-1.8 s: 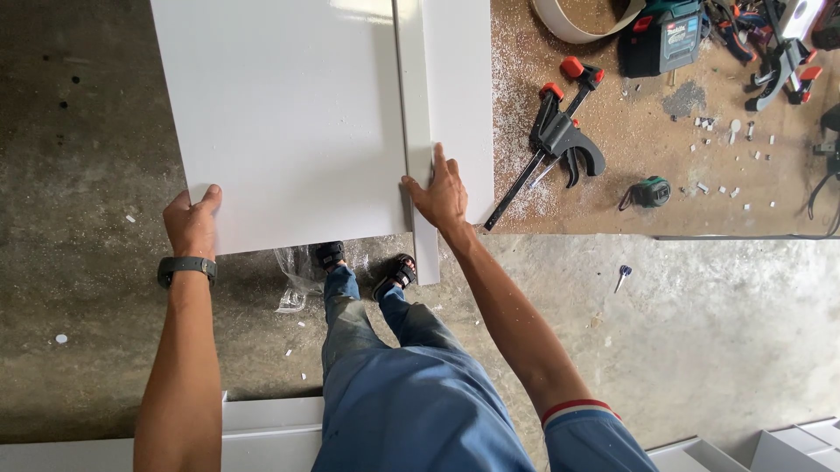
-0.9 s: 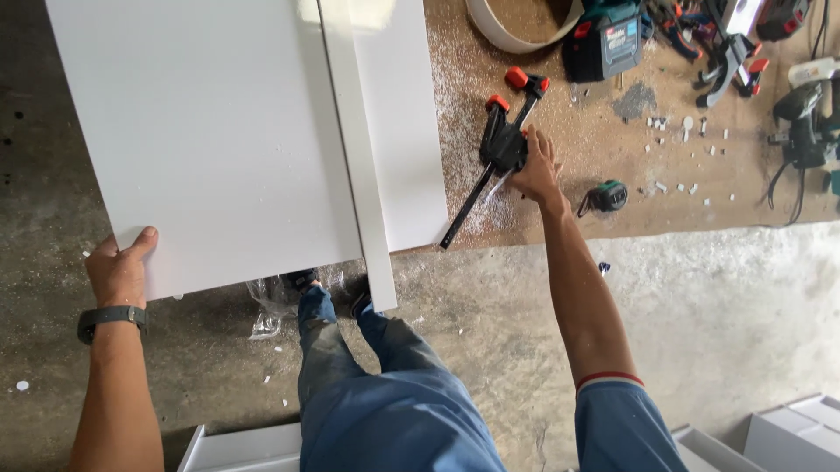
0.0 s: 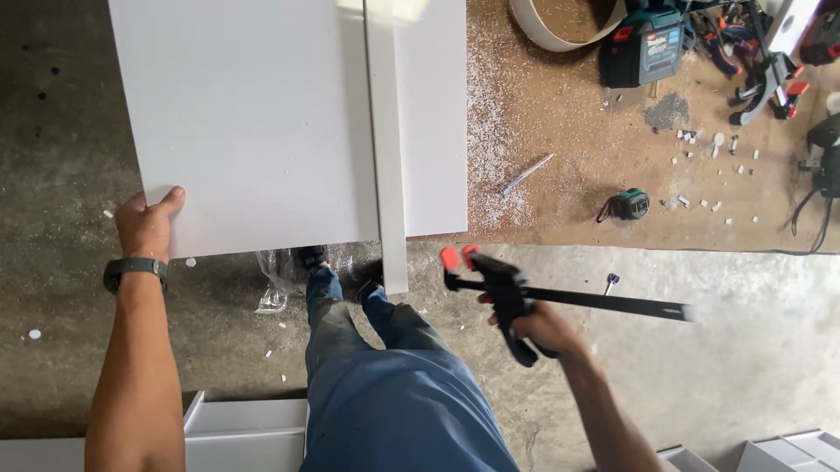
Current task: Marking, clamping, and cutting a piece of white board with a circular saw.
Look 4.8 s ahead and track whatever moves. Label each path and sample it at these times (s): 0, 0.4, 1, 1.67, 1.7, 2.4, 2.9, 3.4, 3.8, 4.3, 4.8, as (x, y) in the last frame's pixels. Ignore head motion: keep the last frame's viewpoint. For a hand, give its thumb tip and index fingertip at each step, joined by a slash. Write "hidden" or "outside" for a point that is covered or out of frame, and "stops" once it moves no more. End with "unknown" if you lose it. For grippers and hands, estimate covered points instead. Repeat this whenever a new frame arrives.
black bar clamp with red pads: (507, 291) (453, 282) (440, 276) (437, 275) (437, 275) (435, 272) (433, 273) (441, 272) (426, 275) stops
large white board: (295, 92) (296, 91) (300, 90) (302, 91) (303, 92) (313, 98) (314, 99) (310, 99) stops
left hand: (178, 193)/(174, 187) (181, 192)/(176, 187) (186, 191)/(180, 186) stops
right hand: (518, 335)/(491, 294) (463, 313)/(443, 272) (449, 306)/(431, 266) (450, 311)/(429, 270) (450, 312)/(428, 272) (441, 306)/(429, 270) (436, 307)/(427, 272) (436, 314)/(444, 306) (424, 313)/(422, 264) (413, 303)/(416, 302) (415, 304)/(419, 308)

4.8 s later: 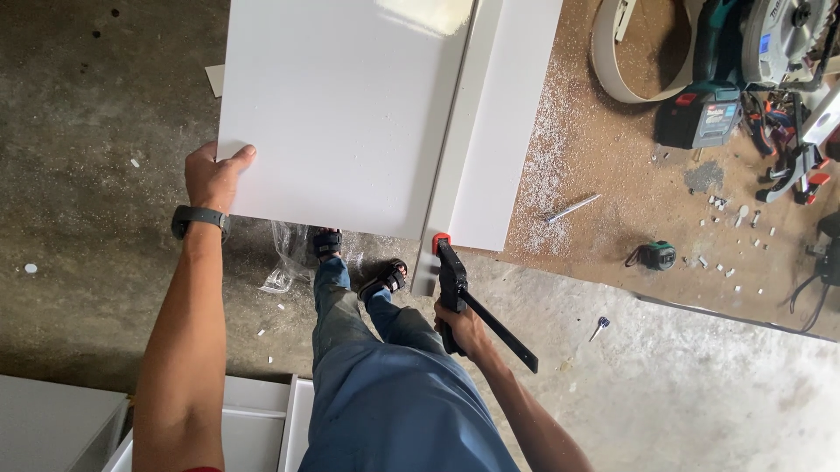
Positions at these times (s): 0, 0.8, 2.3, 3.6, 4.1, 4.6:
left hand: (249, 151)/(244, 143) (249, 149)/(244, 141) (252, 147)/(246, 139) (215, 163)/(234, 160) (357, 209)/(355, 211) (405, 227)/(400, 217)
right hand: (436, 307)/(437, 312) (433, 302)/(440, 309) (430, 298)/(439, 307) (431, 297)/(439, 305) (429, 296)/(437, 305) (422, 303)/(441, 275)

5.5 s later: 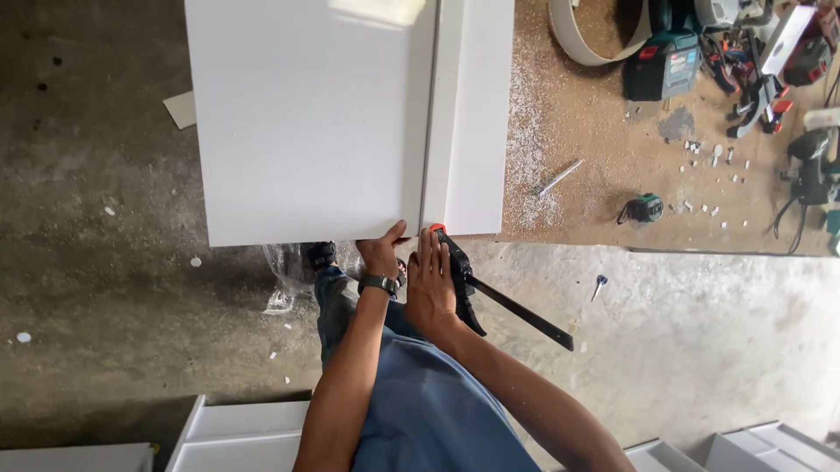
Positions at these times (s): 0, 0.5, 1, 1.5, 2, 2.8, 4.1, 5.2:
black bar clamp with red pads: (461, 273) (461, 273) (461, 273) (461, 273) (461, 273) (461, 273) (461, 273) (457, 252)
large white board: (350, 97) (355, 94) (352, 96) (368, 98) (368, 86) (369, 81) (353, 70) (357, 55)
long white straightedge bar: (444, 94) (444, 94) (444, 94) (456, 88) (455, 83) (452, 80) (438, 61) (448, 57)
left hand: (402, 223)/(391, 216) (404, 226)/(394, 218) (406, 220)/(393, 214) (414, 224)/(383, 208) (407, 223)/(389, 209) (208, 219)/(200, 213) (401, 214)/(406, 224) (252, 169)/(235, 167)
right hand: (413, 285)/(418, 254) (419, 324)/(405, 293) (462, 152)/(491, 123) (432, 126)/(468, 83) (429, 125)/(470, 79) (425, 124)/(468, 76) (420, 110)/(458, 55) (484, 306)/(464, 258)

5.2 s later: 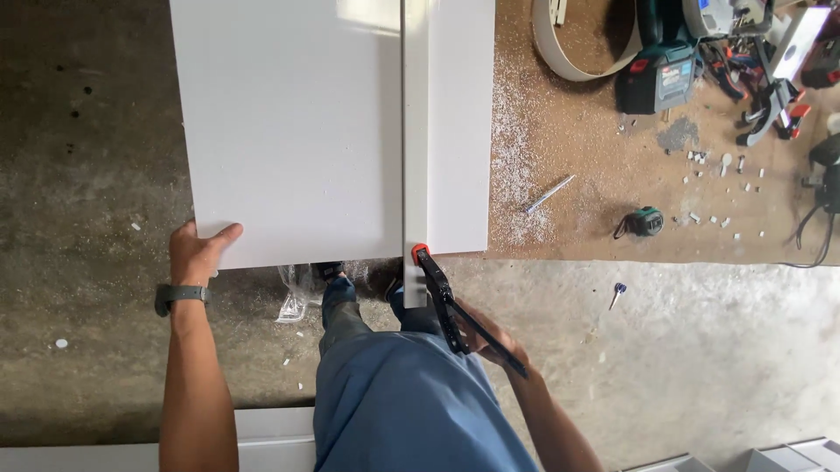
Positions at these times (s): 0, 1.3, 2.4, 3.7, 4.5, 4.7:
black bar clamp with red pads: (441, 291) (447, 284) (577, 202) stops
right hand: (467, 346)/(450, 295) (438, 310)/(439, 277) (549, 219)/(595, 192) (429, 226)/(434, 226) stops

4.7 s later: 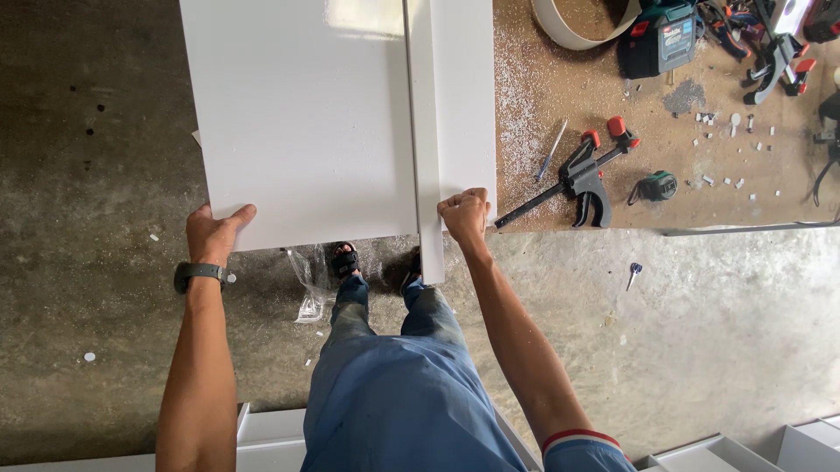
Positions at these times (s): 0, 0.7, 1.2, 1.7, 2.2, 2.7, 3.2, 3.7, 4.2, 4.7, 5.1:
black bar clamp with red pads: (581, 176) (581, 176) (581, 176) (581, 176) (578, 176) (631, 178) (562, 288) (497, 262) (683, 327) (690, 229) (597, 207)
large white board: (344, 89) (352, 83) (346, 90) (345, 96) (331, 93) (342, 96) (336, 92) (339, 90) (335, 94) (326, 102) (320, 103)
left hand: (251, 210)/(239, 207) (254, 205)/(241, 201) (248, 206)/(237, 200) (242, 205)/(230, 200) (238, 218)/(224, 216) (243, 217)/(229, 216) (241, 214)/(225, 210) (243, 214)/(228, 209) (238, 216)/(225, 214) stops
right hand: (439, 210)/(444, 212) (463, 202)/(468, 191) (428, 162)/(464, 134) (422, 137)/(473, 122) (544, 211)/(597, 160) (612, 197)/(631, 166) (555, 307)/(534, 290) (478, 282)/(477, 255) (669, 355)/(659, 319) (662, 254)/(654, 235) (573, 231)/(565, 228)

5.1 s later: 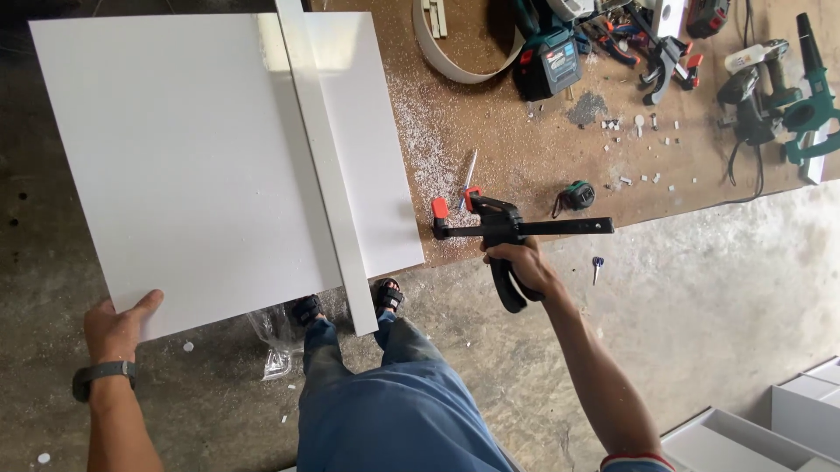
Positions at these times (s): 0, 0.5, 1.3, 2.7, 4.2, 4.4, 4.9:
black bar clamp with red pads: (501, 227) (478, 228) (440, 301) (395, 296) stops
large white board: (232, 163) (240, 155) (248, 157) (258, 154) stops
left hand: (157, 296)/(144, 294) (163, 300)/(149, 296) (169, 296)/(156, 291) (179, 292)/(167, 291) stops
right hand: (492, 249)/(485, 247) (473, 250)/(468, 253) (437, 322)/(434, 307) (416, 319)/(403, 288) (405, 317)/(412, 314) (398, 324)/(413, 327) (398, 326)/(415, 326)

